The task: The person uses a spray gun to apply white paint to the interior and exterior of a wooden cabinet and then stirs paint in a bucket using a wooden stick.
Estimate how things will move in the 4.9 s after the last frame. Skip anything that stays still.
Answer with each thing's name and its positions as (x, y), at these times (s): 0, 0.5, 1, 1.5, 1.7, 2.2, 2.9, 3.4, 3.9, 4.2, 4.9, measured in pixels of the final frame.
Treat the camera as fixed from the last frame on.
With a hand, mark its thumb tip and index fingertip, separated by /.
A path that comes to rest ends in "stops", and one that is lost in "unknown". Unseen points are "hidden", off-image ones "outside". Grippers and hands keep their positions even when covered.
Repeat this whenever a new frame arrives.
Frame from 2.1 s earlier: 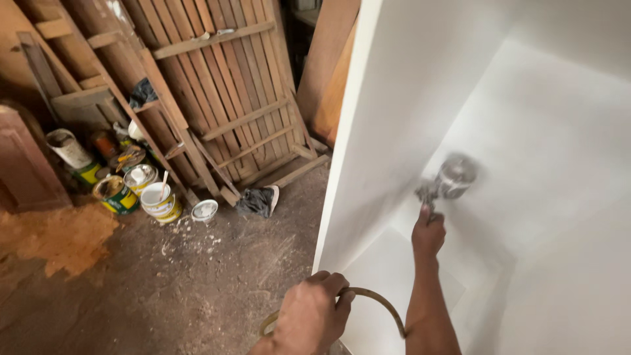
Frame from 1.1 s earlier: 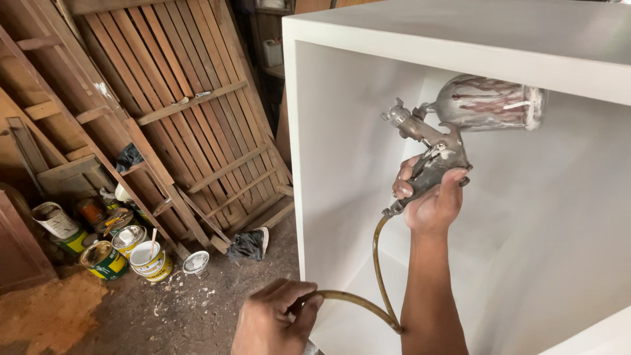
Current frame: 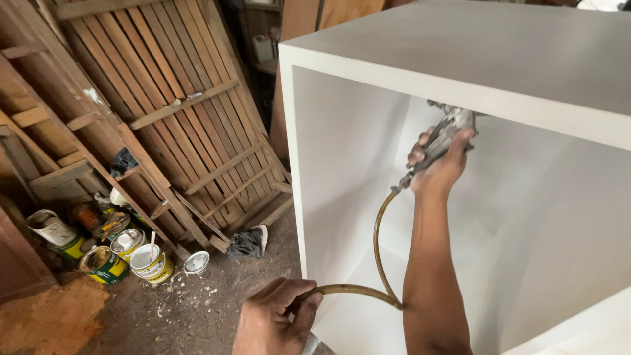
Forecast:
metal spray gun with paint cup: (452, 126) (377, 274) (355, 312) (453, 204) (489, 153) (469, 128) (484, 131) (474, 156) (486, 132) (473, 131) (464, 137)
yellowish air hose: (375, 293) outside outside outside (354, 346) (385, 281) (390, 291) (388, 309) (401, 299) (398, 278) (383, 284)
left hand: (313, 297)/(313, 284) (311, 333)/(318, 319) outside (322, 289)/(321, 278) (309, 280)/(302, 267) (338, 265)/(329, 251) (345, 267)/(336, 249) (350, 280)/(340, 265) (341, 267)/(333, 253) (337, 257)/(331, 244) (336, 271)/(331, 263)
right hand: (477, 132)/(436, 133) (364, 318)/(362, 311) outside/(355, 348) (466, 233)/(421, 225) (514, 171)/(458, 165) (502, 112)/(473, 120) (517, 130)/(466, 134) (500, 188)/(437, 183) (521, 136)/(465, 140) (505, 115)/(475, 118) (468, 147)/(443, 160)

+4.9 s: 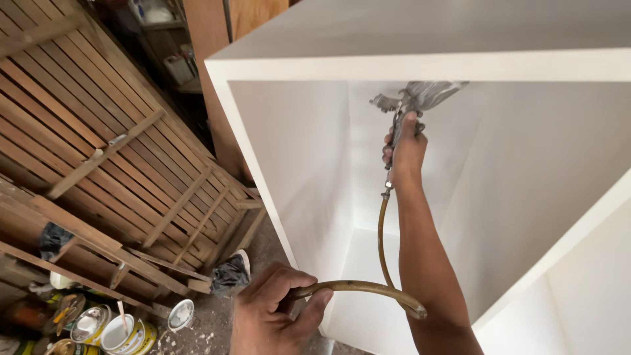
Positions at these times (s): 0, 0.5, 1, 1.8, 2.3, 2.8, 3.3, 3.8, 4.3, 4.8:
metal spray gun with paint cup: (408, 103) (401, 173) (389, 222) (407, 154) (383, 218) (386, 230) (405, 175) (376, 220) (367, 269) (418, 309)
yellowish air hose: (375, 288) (383, 298) (373, 311) (378, 325) (377, 328) (374, 336) (374, 338) (382, 347) outside outside
left hand: (323, 292)/(314, 285) (335, 299)/(326, 293) (337, 313)/(327, 310) (328, 316)/(318, 314) (347, 323)/(336, 322) (345, 332)/(334, 330) (330, 332)/(323, 330) (344, 340)/(332, 339) outside outside
right hand: (414, 112)/(395, 132) (398, 179)/(388, 198) (382, 225)/(378, 244) (413, 179)/(396, 186) (378, 231)/(376, 244) (379, 238)/(375, 254) (408, 211)/(394, 207) (375, 240)/(375, 251) (365, 287)/(370, 300) outside/(410, 321)

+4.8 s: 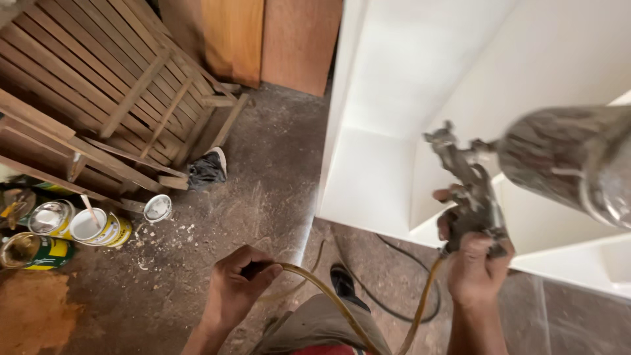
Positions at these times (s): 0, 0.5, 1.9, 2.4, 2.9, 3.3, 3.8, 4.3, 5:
metal spray gun with paint cup: (483, 173) (430, 182) outside outside outside (376, 317) (416, 219) (434, 168) (432, 165)
yellowish air hose: (335, 300) outside (280, 351) (256, 347) (246, 336) (247, 325) (325, 303) (359, 259) (365, 253)
left hand: (274, 268)/(269, 268) (258, 310)/(254, 311) (261, 310)/(258, 303) (239, 312)/(253, 299) (228, 288)/(234, 282) (229, 282)/(234, 277) (289, 269)/(288, 265) (333, 256)/(328, 252) (337, 249)/(331, 245)
right hand: (485, 234)/(460, 190) (413, 236)/(418, 226) outside outside outside (340, 330)/(353, 331) (403, 229)/(411, 243) (421, 177)/(428, 192) (418, 175)/(426, 190)

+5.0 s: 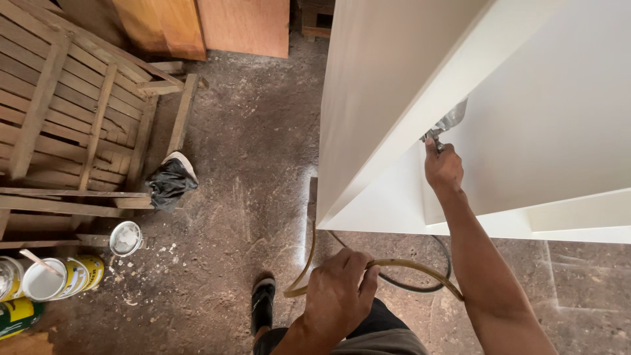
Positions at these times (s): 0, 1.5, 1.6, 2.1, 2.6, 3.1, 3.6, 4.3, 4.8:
metal spray gun with paint cup: (441, 126) (382, 172) (397, 175) (392, 190) (415, 212) (375, 229) (379, 239) outside outside
yellowish air hose: (414, 265) (385, 292) (382, 296) (369, 313) (345, 325) (327, 336) (311, 336) (283, 344) (235, 354)
left hand: (376, 269)/(367, 264) (359, 285)/(350, 280) (356, 287)/(351, 280) (341, 298)/(335, 290) (320, 307)/(317, 296) (304, 315)/(302, 303) (288, 309)/(286, 298) (257, 287)/(260, 286) outside
right hand: (428, 141)/(438, 155) (377, 186)/(376, 201) (385, 192)/(386, 205) (384, 205)/(380, 217) (394, 222)/(402, 235) (363, 247)/(365, 257) (365, 252)/(368, 260) outside outside

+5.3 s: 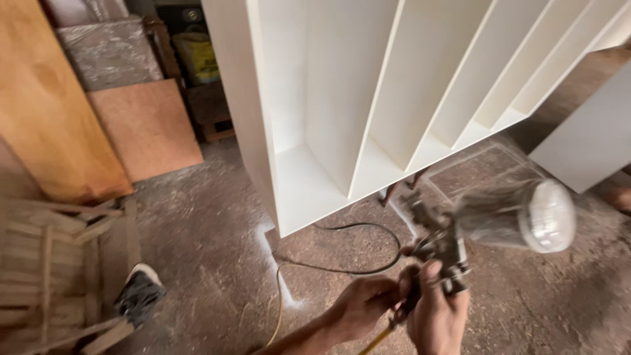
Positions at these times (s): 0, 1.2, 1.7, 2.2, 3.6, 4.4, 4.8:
metal spray gun with paint cup: (461, 232) (322, 252) (371, 215) (473, 310) (378, 264) (330, 190) (298, 212)
yellowish air hose: (280, 296) (237, 245) (242, 251) (243, 264) (251, 304) (275, 236) (277, 282)
left hand: (404, 297)/(403, 304) (306, 300)/(301, 309) (278, 318)/(269, 312) (220, 288)/(217, 289) (228, 282)/(232, 269) (317, 238)/(332, 236) (305, 224)/(290, 214)
right hand: (436, 264)/(428, 246) (292, 277)/(302, 266) (319, 251)/(322, 235) (417, 321)/(440, 303) (348, 293)/(360, 282) (315, 222)/(316, 213) (315, 253)/(303, 222)

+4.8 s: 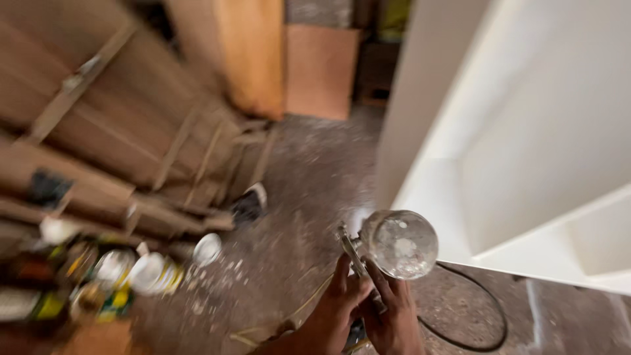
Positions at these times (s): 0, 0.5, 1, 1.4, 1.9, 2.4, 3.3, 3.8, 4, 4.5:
metal spray gun with paint cup: (370, 251) outside outside outside (123, 336) (104, 339) (125, 305) (179, 275) (183, 276) (195, 273)
yellowish air hose: (311, 298) (289, 352) (286, 310) outside (246, 297) (232, 301) (259, 292) (280, 287) (283, 288) (216, 326)
left hand: (363, 280)/(361, 248) outside outside outside (125, 333)/(134, 325) (109, 336)/(123, 331) (126, 304)/(136, 304) (180, 288)/(184, 284) (193, 282)/(198, 277) (201, 280)/(207, 276)
right hand: (362, 298)/(371, 262) (310, 334)/(301, 323) (353, 301)/(350, 297) (320, 321)/(326, 310) outside/(211, 349) (203, 349)/(208, 336) (180, 295)/(184, 286) (173, 270)/(180, 254) (174, 281)/(180, 259) (194, 279)/(197, 257)

